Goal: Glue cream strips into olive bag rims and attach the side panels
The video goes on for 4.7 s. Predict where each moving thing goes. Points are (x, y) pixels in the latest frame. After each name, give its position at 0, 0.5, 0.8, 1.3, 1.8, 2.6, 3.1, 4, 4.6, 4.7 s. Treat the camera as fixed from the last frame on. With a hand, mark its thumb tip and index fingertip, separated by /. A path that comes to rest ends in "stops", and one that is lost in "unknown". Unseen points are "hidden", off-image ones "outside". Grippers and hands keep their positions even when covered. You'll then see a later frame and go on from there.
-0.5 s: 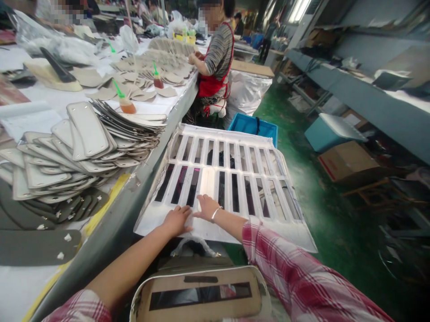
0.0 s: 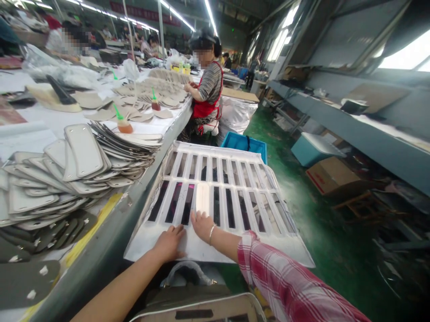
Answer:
olive bag with tan oval rim: (198, 311) (198, 311) (198, 311) (198, 311) (198, 311) outside outside outside outside outside
cream strip with olive panels: (202, 201) (181, 203) (221, 176) (200, 196) (195, 268) (193, 271) (181, 310) outside outside outside
left hand: (183, 255)/(186, 231) (181, 248)/(191, 227) (176, 249)/(185, 225) (183, 255)/(187, 208) unknown
right hand: (198, 223)/(193, 214) (197, 217)/(196, 214) (234, 187)/(228, 188) (211, 281)/(202, 242) unknown

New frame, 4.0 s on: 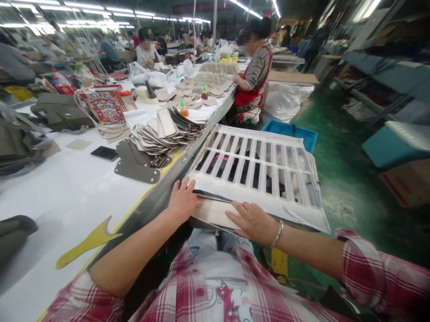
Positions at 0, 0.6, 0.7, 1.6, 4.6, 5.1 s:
olive bag with tan oval rim: (214, 224) (213, 221) (216, 219) (214, 222) (215, 225) (225, 225)
cream strip with olive panels: (215, 213) (218, 209) (222, 211) (223, 211) (220, 215) (227, 211)
left hand: (199, 200)/(196, 199) (231, 240)/(232, 214) (230, 242)/(237, 211) (228, 234)/(242, 213) (194, 200)/(188, 210) (190, 198)/(182, 207)
right hand: (237, 232)/(227, 213) (236, 215)/(232, 201) (252, 207)/(246, 196) (267, 220)/(253, 211) unknown

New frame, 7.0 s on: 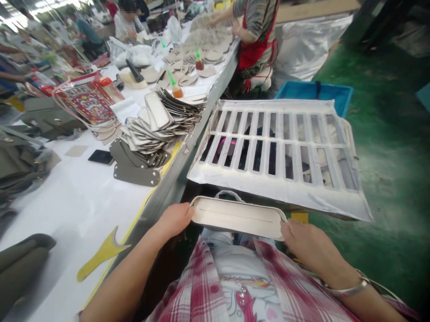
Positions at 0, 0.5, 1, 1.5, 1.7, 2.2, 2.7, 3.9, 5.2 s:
left hand: (192, 208)/(188, 218) (194, 205)/(188, 216) (193, 210)/(188, 217) (193, 206)/(187, 214) (193, 207)/(187, 214) (191, 201)/(186, 217) (198, 204)/(190, 213) (264, 250)/(267, 234) (265, 258)/(273, 232)
right hand: (292, 233)/(289, 236) (285, 227)/(285, 236) (288, 233)/(288, 239) (289, 235)/(286, 236) (287, 232)/(285, 236) (285, 229)/(285, 237) (284, 227)/(284, 235) (284, 226)/(291, 237) (286, 220)/(287, 230)

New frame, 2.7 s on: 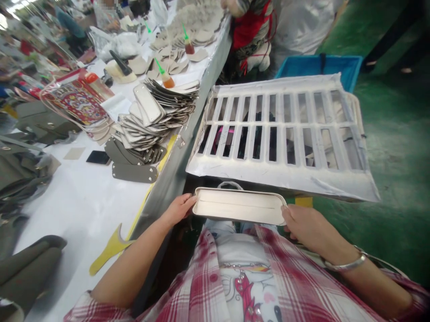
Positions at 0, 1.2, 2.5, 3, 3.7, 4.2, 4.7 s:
olive bag with tan oval rim: (239, 210) (231, 212) (230, 212) (232, 211) (231, 207) (238, 214) (236, 218)
cream strip with olive panels: (239, 206) (230, 208) (229, 208) (231, 206) (231, 204) (240, 212) (239, 217)
left hand: (197, 196)/(191, 205) (266, 238)/(269, 222) (267, 245)/(275, 220) (267, 247)/(273, 207) (195, 199)/(188, 199) (259, 198)/(265, 202) (248, 209)/(262, 205)
right hand: (287, 214)/(288, 222) (287, 213)/(294, 224) (289, 206)/(290, 217) (279, 207)/(290, 222) (273, 207)/(286, 216) (277, 199)/(274, 203) (279, 202)/(283, 212)

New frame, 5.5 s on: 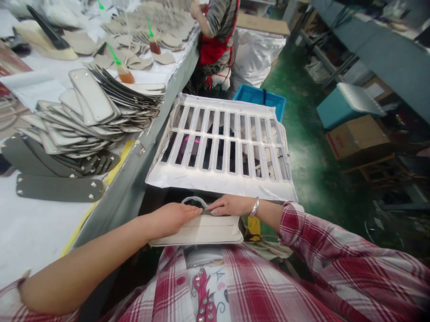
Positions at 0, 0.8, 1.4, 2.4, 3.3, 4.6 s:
cream strip with olive panels: (198, 230) (190, 228) (196, 227) (196, 228) (194, 224) (191, 221)
left hand: (184, 218)/(202, 213) (155, 221)/(173, 214) (156, 222)/(172, 214) (216, 243)/(215, 243) (214, 234)/(212, 235) (188, 233)/(184, 229)
right hand: (212, 213)/(204, 210) (174, 212)/(170, 215) (203, 211)/(194, 213) (236, 243)/(233, 245) (226, 233)/(221, 248) unknown

